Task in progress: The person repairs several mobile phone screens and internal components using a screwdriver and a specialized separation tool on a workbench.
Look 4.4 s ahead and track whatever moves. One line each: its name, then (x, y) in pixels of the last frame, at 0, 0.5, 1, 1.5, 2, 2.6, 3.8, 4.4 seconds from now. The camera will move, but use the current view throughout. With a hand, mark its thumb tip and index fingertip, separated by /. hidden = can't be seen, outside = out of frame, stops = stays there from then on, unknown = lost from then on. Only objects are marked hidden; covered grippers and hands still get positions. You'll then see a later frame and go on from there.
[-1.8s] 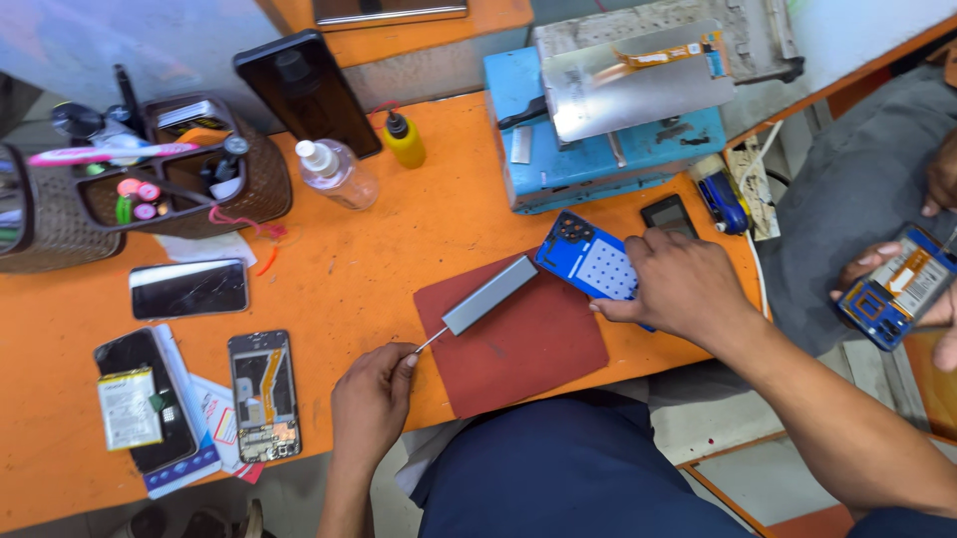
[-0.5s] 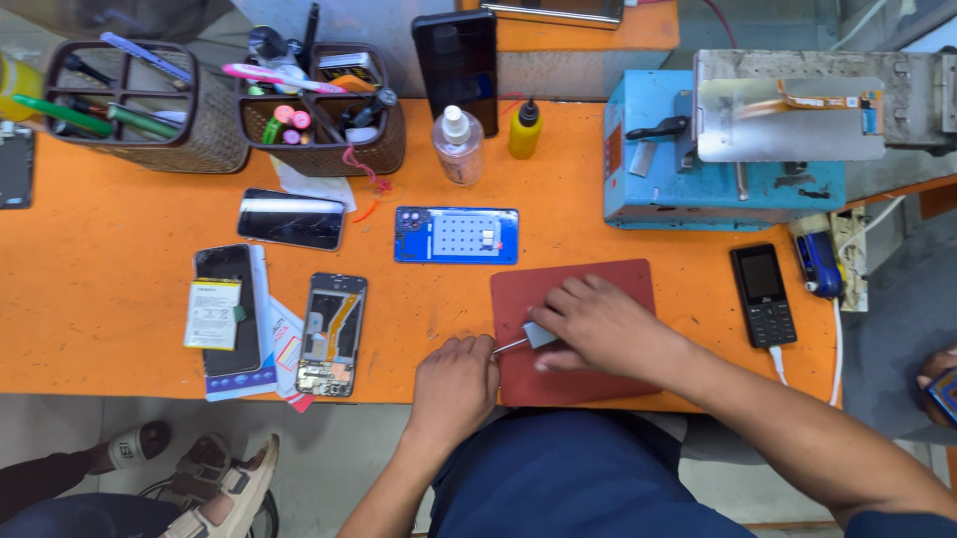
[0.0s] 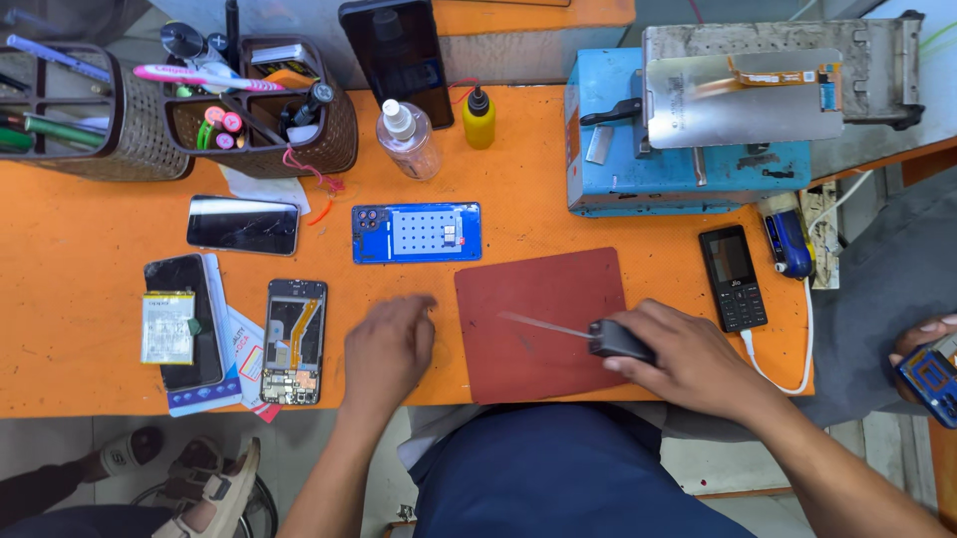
blue phone back cover: (417, 233) (399, 216) (404, 226) stops
gray electric glue remover tool with metal rod: (618, 342) (620, 378) (602, 396) (606, 402) (612, 404) (607, 384) (691, 391) (703, 387)
left hand: (430, 317)/(431, 307) (419, 251)/(406, 226) (557, 315)/(566, 313) (428, 249)/(447, 246) (559, 322)/(568, 328) (467, 266)/(473, 285) (651, 158)/(684, 72) (638, 127)/(703, 85)
right hand: (609, 370)/(608, 324) (612, 358)/(589, 348) (600, 367)/(567, 359) (599, 403)/(574, 380) (617, 374)/(565, 388) (616, 342)/(562, 349) (696, 378)/(656, 369) (710, 374)/(669, 366)

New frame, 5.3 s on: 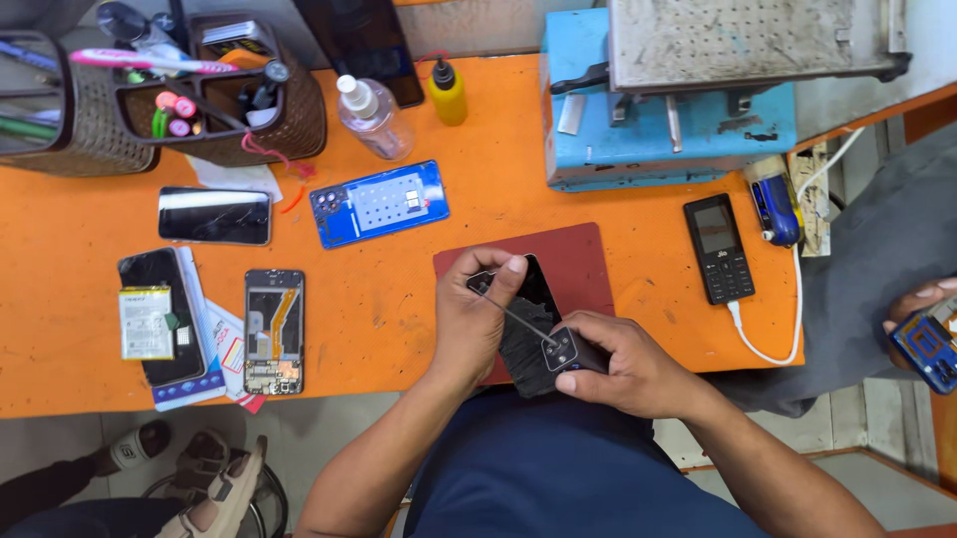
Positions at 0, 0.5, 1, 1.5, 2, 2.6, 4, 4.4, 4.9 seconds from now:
gray electric glue remover tool with metal rod: (573, 353) (576, 355) (581, 370) (601, 360) (598, 359) (598, 361) (611, 361) stops
black phone display panel with silver back: (522, 324) (516, 314) (478, 333) (472, 370) (479, 371) stops
left hand: (518, 263)/(517, 265) (463, 336)/(516, 334) (464, 315)/(529, 302) (448, 307)/(517, 289) (459, 313)/(522, 292) stops
right hand: (560, 382)/(550, 347) (565, 351)/(543, 338) (568, 398)/(565, 364) (585, 386)/(589, 331) (583, 377)/(590, 331) (583, 383)/(592, 337) (597, 382)/(606, 332) (596, 387)/(604, 339) (592, 389)/(600, 342)

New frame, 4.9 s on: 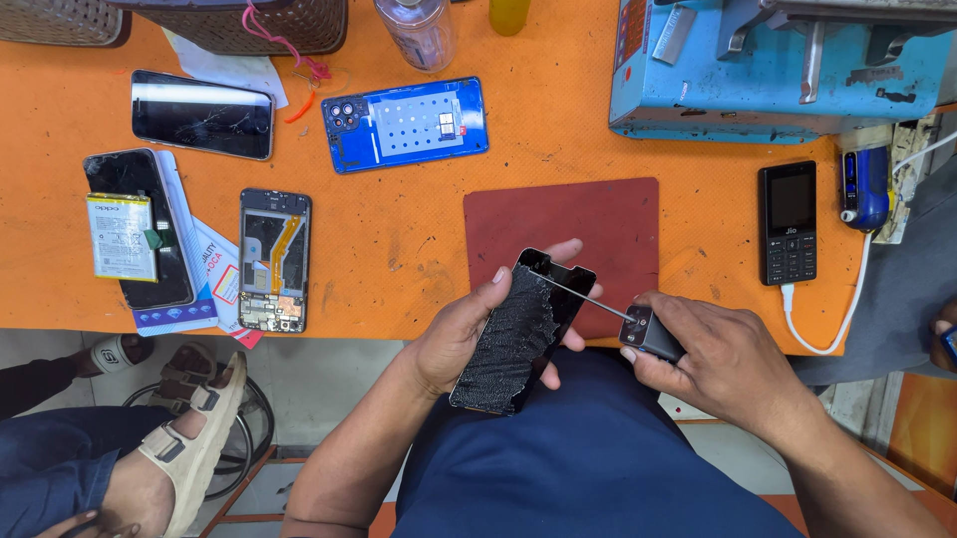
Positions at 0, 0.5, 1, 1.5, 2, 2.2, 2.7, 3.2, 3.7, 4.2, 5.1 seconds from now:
gray electric glue remover tool with metal rod: (649, 332) (647, 335) (649, 335) (649, 340) (645, 343) (644, 346) (641, 350) (638, 355) (636, 360) (636, 361) (653, 368)
right hand: (628, 357)/(644, 307) (625, 360)/(641, 309) (627, 360)/(645, 307) (625, 365)/(644, 311) (625, 368)/(643, 312) (625, 369)/(643, 315) (622, 375)/(640, 320) (625, 378)/(637, 323) (620, 385)/(633, 329) (621, 386)/(636, 329) (641, 392)/(645, 335)

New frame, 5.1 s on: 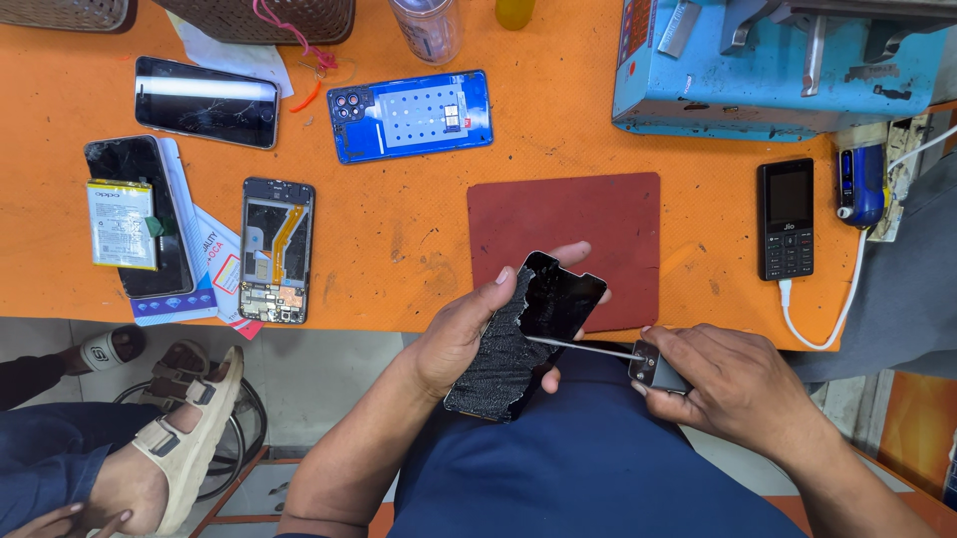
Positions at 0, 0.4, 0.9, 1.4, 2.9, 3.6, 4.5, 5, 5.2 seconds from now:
gray electric glue remover tool with metal rod: (656, 368) (661, 371) (655, 372) (658, 376) (637, 333) (642, 333) (641, 340) (611, 345) (639, 345)
black phone display panel with silver back: (525, 336) (525, 338) (523, 336) (527, 338) (532, 343) (531, 343) (532, 346) (504, 361) (530, 347)
left hand: (504, 264)/(576, 252) (508, 264)/(581, 255) (502, 260)/(581, 260) (507, 266)/(586, 267) (519, 277)/(588, 258) (517, 278)/(585, 256) (520, 280)/(585, 260) (471, 293)/(538, 257) (481, 283)/(566, 254)
right hand: (644, 391)/(648, 334) (650, 396)/(653, 343) (643, 398)/(647, 344) (649, 396)/(649, 346) (613, 357)/(634, 302) (615, 356)/(638, 304) (616, 363)/(639, 314) (597, 371)/(608, 311) (617, 375)/(630, 316)

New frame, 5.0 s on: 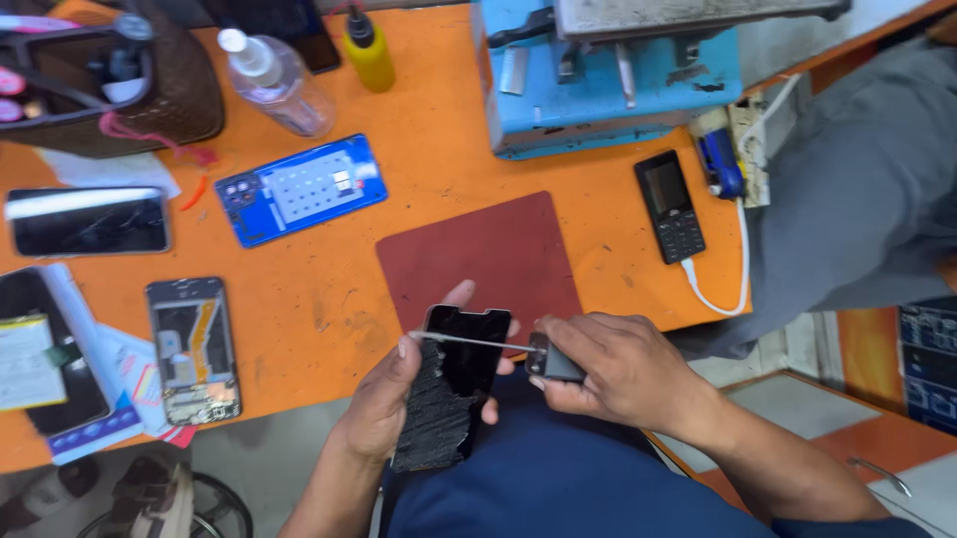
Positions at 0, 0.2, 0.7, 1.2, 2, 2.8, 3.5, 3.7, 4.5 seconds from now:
gray electric glue remover tool with metal rod: (553, 359) (578, 355) (576, 359) (575, 360) (576, 362) (577, 363) (576, 365) stops
black phone display panel with silver back: (450, 389) (474, 371) stops
left hand: (406, 328)/(474, 286) (415, 318)/(500, 279) (406, 322)/(512, 286) (403, 320)/(510, 285) (396, 324)/(511, 286) stops
right hand: (544, 386)/(545, 327) (562, 387)/(566, 329) (563, 386)/(570, 330) (563, 388)/(568, 334) (565, 387)/(567, 333) (566, 385)/(567, 336) (566, 390)/(567, 338) stops

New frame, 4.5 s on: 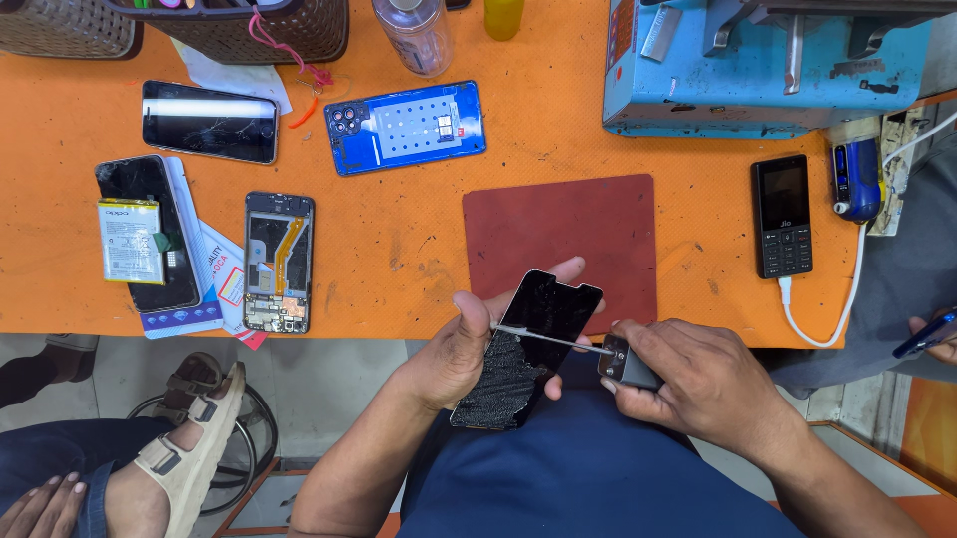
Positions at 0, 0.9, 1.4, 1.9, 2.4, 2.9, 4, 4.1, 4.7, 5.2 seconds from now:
gray electric glue remover tool with metal rod: (627, 363) (632, 363) (674, 329) (561, 352) hidden hidden (650, 350) (681, 320) (665, 299) (653, 312)
black phone display panel with silver back: (525, 351) (520, 347) (534, 272) (541, 262) (541, 262) (541, 262) (541, 262) (541, 262) (541, 262) (548, 268)
left hand: (450, 297)/(572, 274) (459, 296)/(574, 268) (532, 240)/(514, 182) (459, 282)/(459, 289) (476, 251)/(469, 265) (463, 243)/(455, 260) (288, 328)/(290, 339) (330, 334)/(325, 343) (505, 304)/(467, 269) (559, 287)/(524, 236)
right hand: (612, 381)/(618, 334) (614, 381)/(624, 329) (655, 353)/(667, 299) (585, 399)/(583, 333) (594, 374)/(581, 347) (597, 387)/(579, 358) (612, 377)/(624, 324) (635, 347)/(655, 298) (642, 311)/(653, 279) (634, 313)/(634, 291)

